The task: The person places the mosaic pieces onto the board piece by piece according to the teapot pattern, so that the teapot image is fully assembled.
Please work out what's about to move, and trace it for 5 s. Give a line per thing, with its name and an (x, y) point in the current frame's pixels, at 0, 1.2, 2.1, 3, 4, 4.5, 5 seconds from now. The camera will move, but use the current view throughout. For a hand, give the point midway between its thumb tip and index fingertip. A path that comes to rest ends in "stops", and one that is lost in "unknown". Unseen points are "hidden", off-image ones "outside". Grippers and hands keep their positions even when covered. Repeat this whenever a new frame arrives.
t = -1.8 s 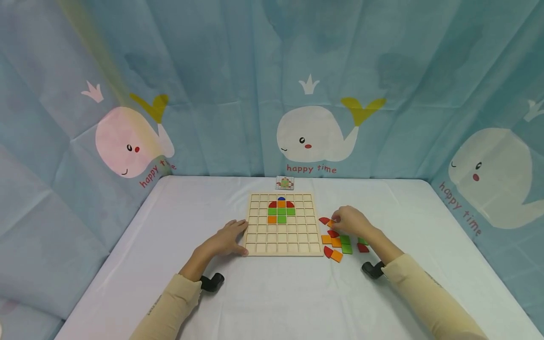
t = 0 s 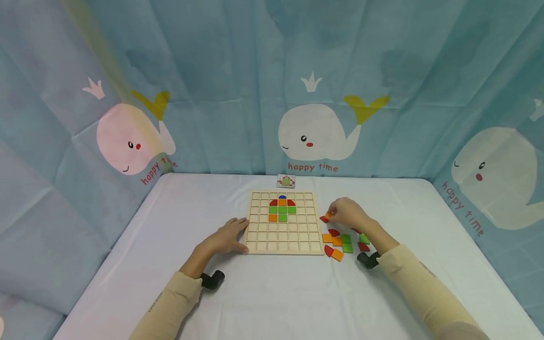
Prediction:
orange square tile: (328, 215) (292, 216) stops
green square tile: (364, 238) (364, 238) (364, 238) (364, 238) (367, 239) (367, 239) (354, 232)
right hand: (324, 219) (287, 219) (287, 220) (335, 230) (360, 245) (362, 244) (349, 236)

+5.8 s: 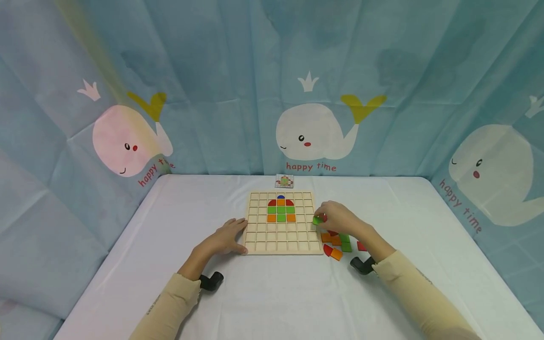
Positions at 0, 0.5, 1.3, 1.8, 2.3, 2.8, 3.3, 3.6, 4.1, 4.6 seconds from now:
green square tile: (317, 221) (296, 219) (273, 225) stops
right hand: (311, 224) (289, 224) (267, 228) (265, 230) (271, 225) (299, 223) (315, 235) (317, 241) stops

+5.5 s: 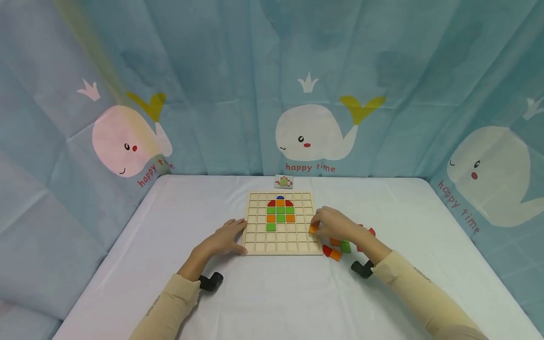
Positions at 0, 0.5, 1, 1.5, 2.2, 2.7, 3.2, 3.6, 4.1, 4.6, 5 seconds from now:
orange square tile: (314, 229) (297, 225) (286, 225) (281, 226) stops
right hand: (308, 233) (291, 229) (278, 228) (273, 229) (277, 226) (302, 220) (323, 227) (336, 236) (340, 239) stops

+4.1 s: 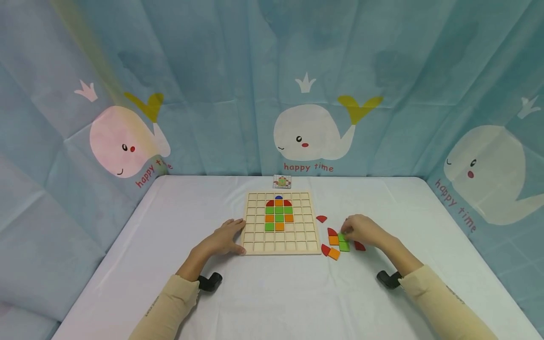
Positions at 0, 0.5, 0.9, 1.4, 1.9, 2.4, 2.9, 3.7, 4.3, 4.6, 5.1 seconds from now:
green square tile: (342, 238) (345, 236) (345, 236) (345, 236) (345, 236) (345, 236) (342, 229) (307, 221) (291, 225) stops
right hand: (338, 238) (341, 238) (341, 240) (341, 240) (340, 240) (340, 240) (337, 232) (302, 225) (286, 229) stops

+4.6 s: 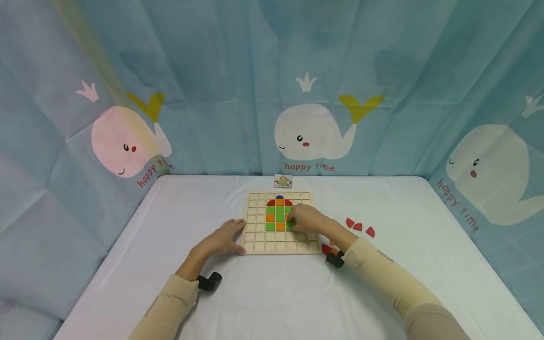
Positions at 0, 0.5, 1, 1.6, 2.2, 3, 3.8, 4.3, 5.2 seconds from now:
orange square tile: (334, 241) (334, 241) (334, 241) (334, 241) (335, 241) (334, 240) (319, 231) (297, 227) (276, 234)
right hand: (284, 229) (284, 229) (301, 225) (325, 242) (330, 246) (330, 244) (314, 235) (292, 230) (269, 237)

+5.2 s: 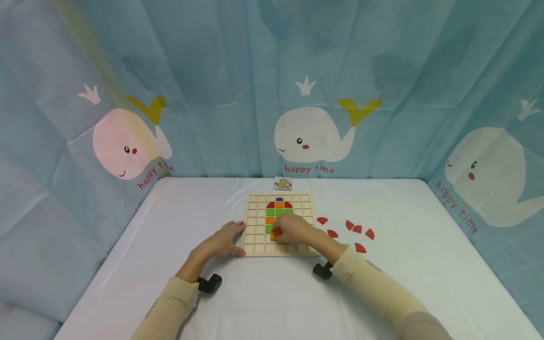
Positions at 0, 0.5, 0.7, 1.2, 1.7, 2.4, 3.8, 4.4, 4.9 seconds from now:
green square tile: (346, 246) (346, 246) (346, 246) (346, 246) (346, 246) (346, 246) (344, 248) (343, 245) (311, 232)
right hand: (269, 238) (263, 240) (263, 241) (273, 233) (302, 231) (337, 251) (339, 252) (337, 250) (306, 237)

